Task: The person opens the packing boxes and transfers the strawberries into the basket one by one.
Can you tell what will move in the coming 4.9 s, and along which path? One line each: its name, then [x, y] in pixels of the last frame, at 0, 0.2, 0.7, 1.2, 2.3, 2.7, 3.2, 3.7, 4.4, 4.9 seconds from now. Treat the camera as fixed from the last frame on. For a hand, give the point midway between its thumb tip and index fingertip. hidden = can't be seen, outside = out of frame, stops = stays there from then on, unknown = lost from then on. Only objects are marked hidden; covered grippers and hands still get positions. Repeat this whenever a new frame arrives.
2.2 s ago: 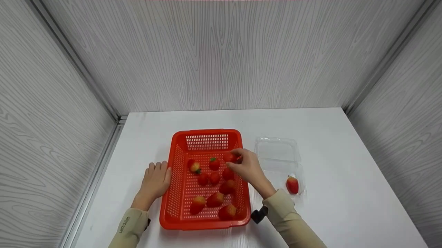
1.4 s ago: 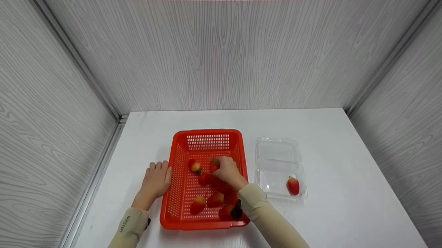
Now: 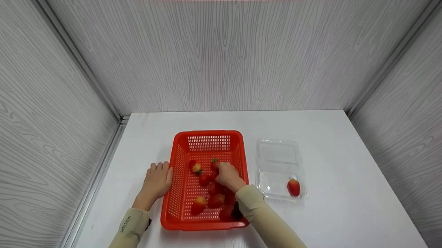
red and yellow strawberry: [294, 187] [294, 187] [294, 187] [294, 187] [288, 182] [282, 181] [278, 181] [275, 179] [273, 171] [270, 176]
right hand: [212, 172] [212, 171] [220, 156] [262, 151] [284, 178] [280, 180] [274, 181] [269, 177] [268, 168] [266, 172]

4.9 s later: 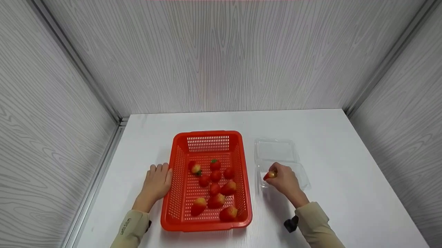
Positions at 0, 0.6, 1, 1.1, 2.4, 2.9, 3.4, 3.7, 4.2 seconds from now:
red and yellow strawberry: [270, 176] [269, 162] [250, 154] [245, 154] [200, 177] [196, 182] stops
right hand: [265, 172] [263, 158] [244, 149] [239, 148] [198, 172] [196, 178] [198, 181] [198, 180] [197, 176]

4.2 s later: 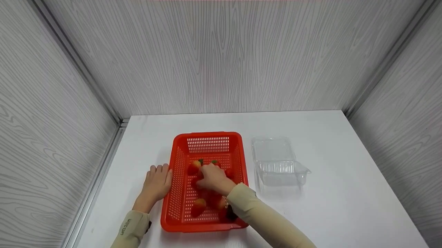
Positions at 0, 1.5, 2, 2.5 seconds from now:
clear plastic clamshell box: [278, 163] [274, 155] [269, 148] [267, 144]
right hand: [197, 177] [266, 172] [257, 163] [254, 159]

